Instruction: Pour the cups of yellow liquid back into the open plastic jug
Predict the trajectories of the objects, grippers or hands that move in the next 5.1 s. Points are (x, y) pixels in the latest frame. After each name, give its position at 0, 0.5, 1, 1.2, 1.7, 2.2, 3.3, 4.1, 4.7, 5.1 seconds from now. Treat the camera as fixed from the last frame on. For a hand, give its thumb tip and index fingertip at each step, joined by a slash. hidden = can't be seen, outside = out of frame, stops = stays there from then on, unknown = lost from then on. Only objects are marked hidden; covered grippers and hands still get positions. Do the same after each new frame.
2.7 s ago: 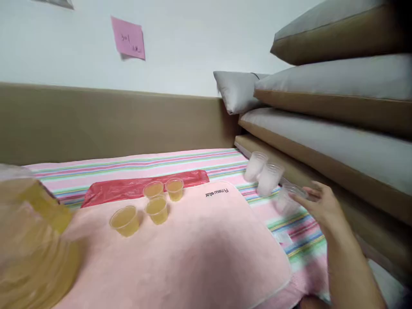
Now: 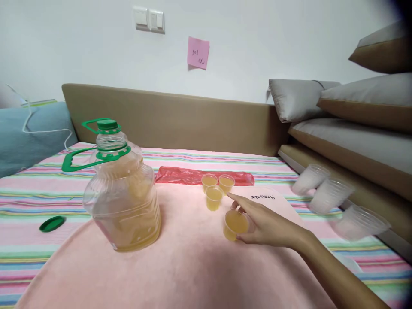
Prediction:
open plastic jug with green handle: (124, 202) (124, 202) (124, 202) (124, 202) (130, 200) (131, 200) (137, 200) (165, 199) stops
clear plastic cup: (236, 225) (234, 225) (236, 226) (235, 226) (235, 226) (235, 226) (240, 200) (212, 156) (203, 156) (200, 153)
right hand: (242, 237)/(226, 203) (235, 240)/(231, 199) (232, 236)/(233, 211) (233, 237)/(232, 212) (231, 236)/(232, 211) (231, 236)/(232, 211) (236, 203)/(233, 184) (197, 150)/(192, 140) (180, 153)/(178, 140) (174, 152)/(171, 138)

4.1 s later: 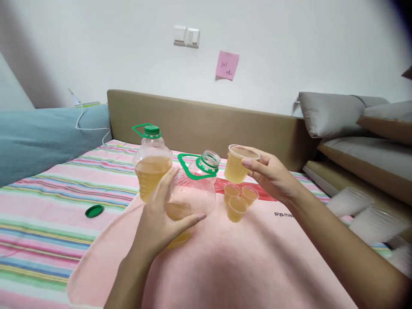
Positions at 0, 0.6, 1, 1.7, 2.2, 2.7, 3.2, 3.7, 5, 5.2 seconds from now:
open plastic jug with green handle: (189, 201) (187, 199) (185, 200) (176, 200) (174, 201) stops
clear plastic cup: (239, 164) (228, 163) (225, 161) (211, 152) (205, 149) (205, 145) (203, 145) (203, 143) (199, 138) (199, 138)
left hand: (202, 212)/(177, 168) (202, 211)/(176, 167) (199, 211)/(173, 167) (188, 205)/(161, 167) (186, 206)/(160, 170) (184, 206)/(158, 169) stops
right hand: (240, 160)/(232, 149) (226, 162)/(220, 148) (222, 161)/(215, 147) (200, 154)/(199, 142) (194, 155)/(193, 144) (192, 156)/(191, 143) (191, 155)/(191, 144) (191, 155)/(191, 144) (185, 156)/(191, 145) (188, 156)/(193, 146)

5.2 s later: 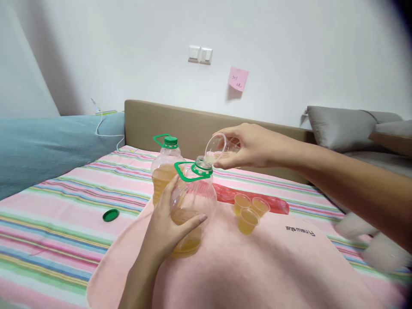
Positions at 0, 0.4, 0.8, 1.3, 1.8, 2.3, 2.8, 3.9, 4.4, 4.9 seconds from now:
clear plastic cup: (223, 150) (222, 149) (221, 148) (218, 146) (211, 146) (207, 146) (202, 148) (204, 147) (218, 143) (269, 194)
left hand: (203, 212)/(179, 178) (203, 213)/(179, 177) (203, 212)/(179, 178) (203, 212)/(178, 177) (201, 212)/(177, 177) (202, 212)/(177, 178) (200, 211)/(176, 178) (199, 211)/(175, 178) (195, 210)/(171, 179) (252, 217)/(240, 172)
right hand: (213, 167)/(215, 157) (216, 166)/(216, 157) (216, 165)/(217, 155) (216, 164)/(213, 152) (216, 160)/(201, 142) (210, 151)/(191, 145) (201, 148)/(184, 157) (207, 150)/(185, 147) (211, 162)/(210, 139) (265, 201)/(266, 183)

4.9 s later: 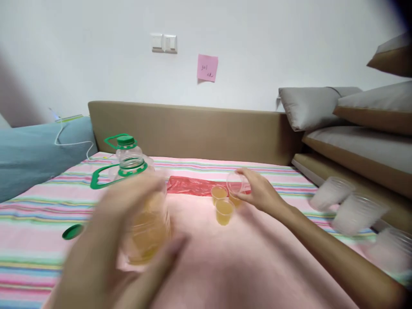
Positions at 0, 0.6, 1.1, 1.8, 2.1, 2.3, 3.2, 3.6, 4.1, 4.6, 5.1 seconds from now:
clear plastic cup: (238, 185) (226, 190) (230, 190) (234, 191) stops
left hand: (175, 222)/(156, 173) (234, 201)/(222, 180) (229, 202)/(218, 177) (228, 204)/(223, 184) (226, 204)/(220, 181) (227, 206)/(224, 185) (224, 202)/(219, 175) (225, 202)/(228, 181) (224, 201)/(226, 180) (225, 203)/(226, 182) (226, 202)/(224, 179)
right hand: (235, 192)/(235, 174) (232, 193)/(221, 186) (239, 192)/(238, 167) (239, 189)/(237, 166) (239, 187)/(241, 160) (240, 190)/(235, 176) (243, 190)/(249, 166) (243, 190)/(242, 172) (242, 191)/(250, 168) (242, 193)/(259, 166) (242, 194)/(242, 176)

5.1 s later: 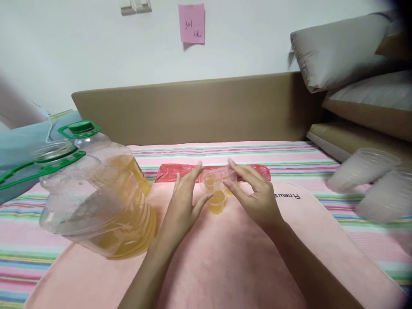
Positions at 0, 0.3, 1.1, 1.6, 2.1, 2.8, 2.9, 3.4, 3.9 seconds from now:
clear plastic cup: (218, 179) (219, 179) (218, 180) (219, 179) (220, 180) (219, 182) (220, 183) (219, 183) (233, 198)
left hand: (210, 193)/(204, 166) (209, 193)/(208, 171) (209, 192)/(193, 160) (209, 193)/(209, 168) (211, 196)/(213, 174) (211, 196)/(207, 166) (211, 196)/(207, 167) (210, 196)/(207, 167) (208, 197)/(224, 176)
right hand: (226, 183)/(226, 160) (225, 182)/(237, 150) (225, 182)/(225, 159) (225, 182)/(250, 144) (225, 183)/(268, 144) (224, 184)/(223, 164) (223, 184)/(222, 165) (223, 185)/(223, 166) (228, 206)/(223, 182)

